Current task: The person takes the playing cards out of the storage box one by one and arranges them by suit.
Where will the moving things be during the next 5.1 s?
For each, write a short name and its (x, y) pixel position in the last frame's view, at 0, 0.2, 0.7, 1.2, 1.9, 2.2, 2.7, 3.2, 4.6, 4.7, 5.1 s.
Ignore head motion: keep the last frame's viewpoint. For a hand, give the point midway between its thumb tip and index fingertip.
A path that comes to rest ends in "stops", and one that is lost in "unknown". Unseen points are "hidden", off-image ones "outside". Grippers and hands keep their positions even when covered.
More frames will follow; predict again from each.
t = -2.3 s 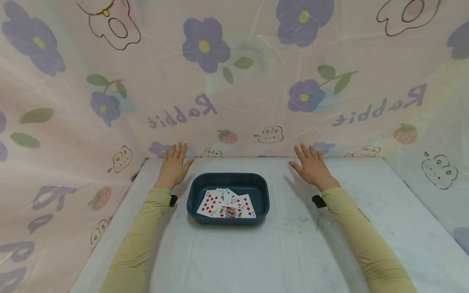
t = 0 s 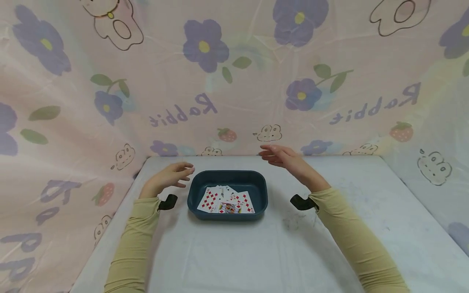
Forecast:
nine of diamonds card: (245, 203) (245, 203) (245, 203) (245, 203) (245, 203) (244, 204) (244, 203) (243, 200) (257, 163) (261, 160) (274, 162)
left hand: (195, 169) (195, 174) (196, 183) (195, 185) (195, 186) (195, 186) (195, 185) (195, 185) (190, 177) stops
right hand: (267, 147) (258, 153) (244, 173) (236, 184) (236, 190) (237, 192) (242, 195) (243, 192) (270, 164) (274, 164) (282, 170)

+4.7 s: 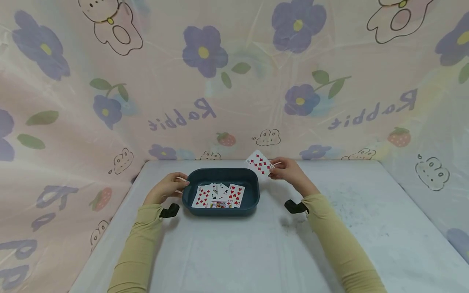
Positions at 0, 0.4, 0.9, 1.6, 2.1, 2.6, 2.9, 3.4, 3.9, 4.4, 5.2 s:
nine of diamonds card: (260, 164) (273, 166) (271, 176) stops
king of diamonds card: (221, 204) (221, 204) (221, 204) (221, 204) (221, 204) (221, 204) (221, 204) (221, 204) (234, 199) stops
right hand: (273, 168) (281, 174) (280, 179) (281, 182) (260, 162) (231, 172) (223, 184) (222, 192) (223, 197) stops

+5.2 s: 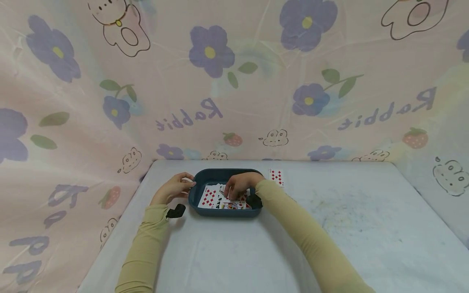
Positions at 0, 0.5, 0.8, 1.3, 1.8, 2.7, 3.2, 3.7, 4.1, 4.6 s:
king of diamonds card: (234, 204) (235, 202) (234, 195) (244, 177) (275, 178) (281, 201) (279, 201) stops
right hand: (229, 200) (231, 198) (234, 187) (253, 170) (286, 174) (291, 196) (289, 196) (289, 196) (290, 190) (264, 166)

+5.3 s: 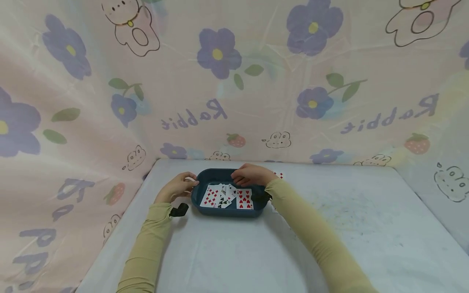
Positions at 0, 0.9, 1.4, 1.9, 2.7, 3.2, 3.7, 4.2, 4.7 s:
ace of spades card: (231, 193) hidden hidden (229, 198) (237, 177) (266, 166) (290, 169) (302, 176) (300, 180)
right hand: (234, 178) (227, 185) (225, 186) (224, 192) (247, 174) (274, 159) (299, 162) (312, 170) (310, 174)

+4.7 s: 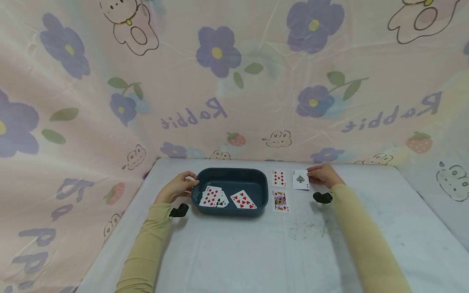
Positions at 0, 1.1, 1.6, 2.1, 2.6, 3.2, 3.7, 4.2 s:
right hand: (310, 173) (310, 173) (308, 164) (273, 152) (238, 167) (225, 180) (220, 185) (220, 190)

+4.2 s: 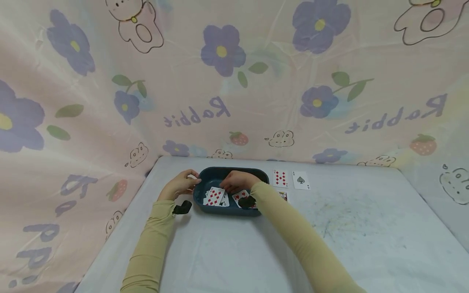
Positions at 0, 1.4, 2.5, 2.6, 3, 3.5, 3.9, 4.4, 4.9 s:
ten of diamonds card: (215, 196) (229, 179) (264, 170) (268, 173) (283, 185) (300, 207) (296, 224) (289, 232) (287, 230)
right hand: (222, 189) (240, 176) (275, 175) (279, 180) (295, 193) (311, 215) (307, 233) (301, 239) (299, 237)

